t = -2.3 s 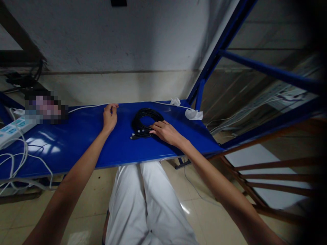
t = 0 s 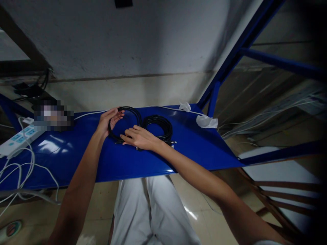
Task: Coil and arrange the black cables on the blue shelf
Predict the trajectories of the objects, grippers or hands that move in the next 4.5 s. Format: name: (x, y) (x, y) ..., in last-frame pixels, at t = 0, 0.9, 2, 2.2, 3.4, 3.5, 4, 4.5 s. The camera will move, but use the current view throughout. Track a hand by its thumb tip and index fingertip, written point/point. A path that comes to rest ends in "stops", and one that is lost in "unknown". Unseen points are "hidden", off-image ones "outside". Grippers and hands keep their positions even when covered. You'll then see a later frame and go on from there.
coiled black cable: (125, 125) (124, 131) (124, 135) stops
left hand: (118, 110)/(121, 108) (117, 113)/(117, 114) (110, 106)/(111, 109) (110, 106)/(111, 108) (113, 107)/(114, 109) (114, 107)/(114, 110) (114, 107)/(115, 110) (118, 109)/(118, 111)
right hand: (124, 143)/(121, 136) (125, 146)/(121, 140) (126, 148)/(126, 149) (126, 146)/(126, 148) (129, 149)/(126, 150) (128, 150)/(126, 149) (125, 146)/(123, 146) (125, 149)/(123, 150)

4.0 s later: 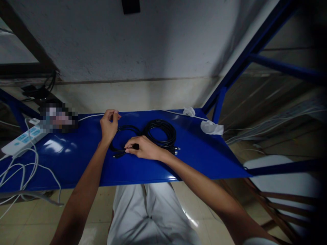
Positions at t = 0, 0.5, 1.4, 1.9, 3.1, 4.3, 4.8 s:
left hand: (118, 111)/(118, 113) (121, 113)/(122, 115) (122, 113)/(122, 115) (122, 113)/(122, 115) (124, 115)/(124, 116) (127, 117)/(126, 113) (121, 114)/(119, 112)
right hand: (127, 151)/(125, 150) (127, 154)/(125, 154) (126, 154)/(131, 154) (123, 152)/(128, 152) (124, 155)/(124, 155) (129, 114)/(127, 117) (127, 115)/(125, 114)

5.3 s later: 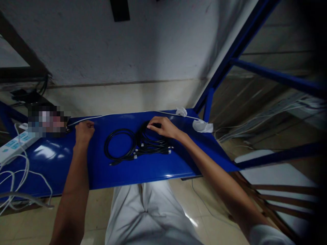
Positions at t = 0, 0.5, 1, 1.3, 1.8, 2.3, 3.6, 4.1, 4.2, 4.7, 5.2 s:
coiled black cable: (153, 136) (153, 136) (153, 136) (154, 138) (155, 135) (157, 132) (139, 125) (134, 132) (135, 133) (140, 133) (143, 134)
left hand: (93, 128)/(94, 125) (94, 124)/(96, 122) (154, 120)/(154, 111) (158, 121)/(159, 122) (152, 124)/(152, 123) (155, 118)/(154, 116) (128, 106)/(126, 112) (110, 115)/(110, 122) (113, 115)/(113, 121) (117, 119)/(115, 124) (100, 124)/(98, 125)
right hand: (148, 127)/(147, 127) (154, 149)/(151, 142) (155, 145)/(152, 144) (157, 145)/(154, 143) (160, 144)/(157, 143) (160, 144)/(156, 143) (143, 133)/(137, 128) (145, 137)/(138, 131) (145, 137)/(139, 132) (146, 135)/(142, 132) (146, 133)/(141, 129)

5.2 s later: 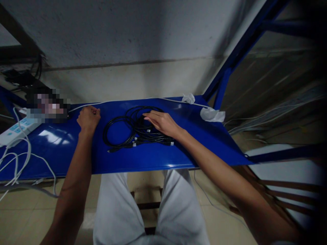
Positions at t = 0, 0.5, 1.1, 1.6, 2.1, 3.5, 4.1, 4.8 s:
left hand: (99, 110)/(98, 112) (114, 103)/(114, 105) (148, 124)/(145, 123) (149, 126)/(147, 121) (145, 126)/(143, 127) (88, 111)/(76, 108) (88, 111)/(75, 108) (86, 111)/(74, 108)
right hand: (146, 120)/(142, 116) (148, 118)/(143, 105) (147, 123)/(140, 112) (146, 123)/(141, 110) (143, 127)/(140, 119) (145, 123)/(147, 126) stops

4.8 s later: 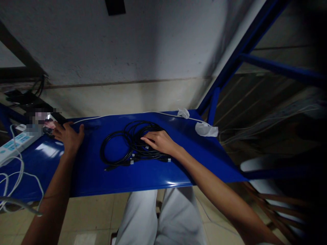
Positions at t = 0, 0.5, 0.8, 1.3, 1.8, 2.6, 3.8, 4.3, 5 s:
coiled black cable: (142, 135) (142, 136) (142, 136) (141, 136) (142, 136) (161, 114) (108, 151) (114, 150) (114, 150)
left hand: (84, 126)/(72, 123) (87, 127)/(79, 124) (81, 129)/(71, 127) (83, 130)/(73, 127) (84, 127)/(80, 127) (93, 127)/(92, 127) (91, 127)/(92, 126) (91, 128)/(92, 126) (94, 130)/(94, 128)
right hand: (142, 139)/(145, 142) (140, 149)/(144, 143) (140, 147)/(146, 144) (140, 146)/(145, 144) (141, 158)/(143, 144) (160, 118)/(162, 124) (103, 160)/(104, 161) (131, 159)/(132, 141) (159, 153)/(156, 149)

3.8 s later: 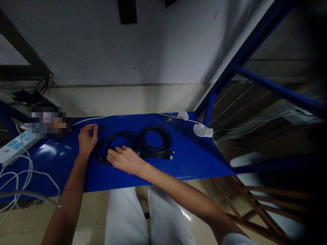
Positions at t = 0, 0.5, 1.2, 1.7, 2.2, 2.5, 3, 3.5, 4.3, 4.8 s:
coiled black cable: (155, 140) (155, 140) (159, 139) (163, 138) (163, 138) (165, 137) (164, 137) (168, 136) (163, 138) (164, 137)
left hand: (96, 127)/(97, 126) (97, 128)/(97, 126) (99, 129)/(98, 128) (98, 130)/(98, 128) (99, 130)/(98, 129) (99, 130)/(98, 129) (99, 131)/(99, 129) (98, 130)/(98, 128) (164, 153)/(168, 145) (165, 137)/(171, 131)
right hand: (111, 158)/(112, 159) (138, 157)/(138, 140) (162, 152)/(158, 148) (166, 150)/(165, 149) (168, 148)/(168, 148) (170, 149)/(169, 148) (173, 148)/(169, 149) (180, 144)/(175, 140) (170, 147)/(166, 146) (172, 133)/(169, 136)

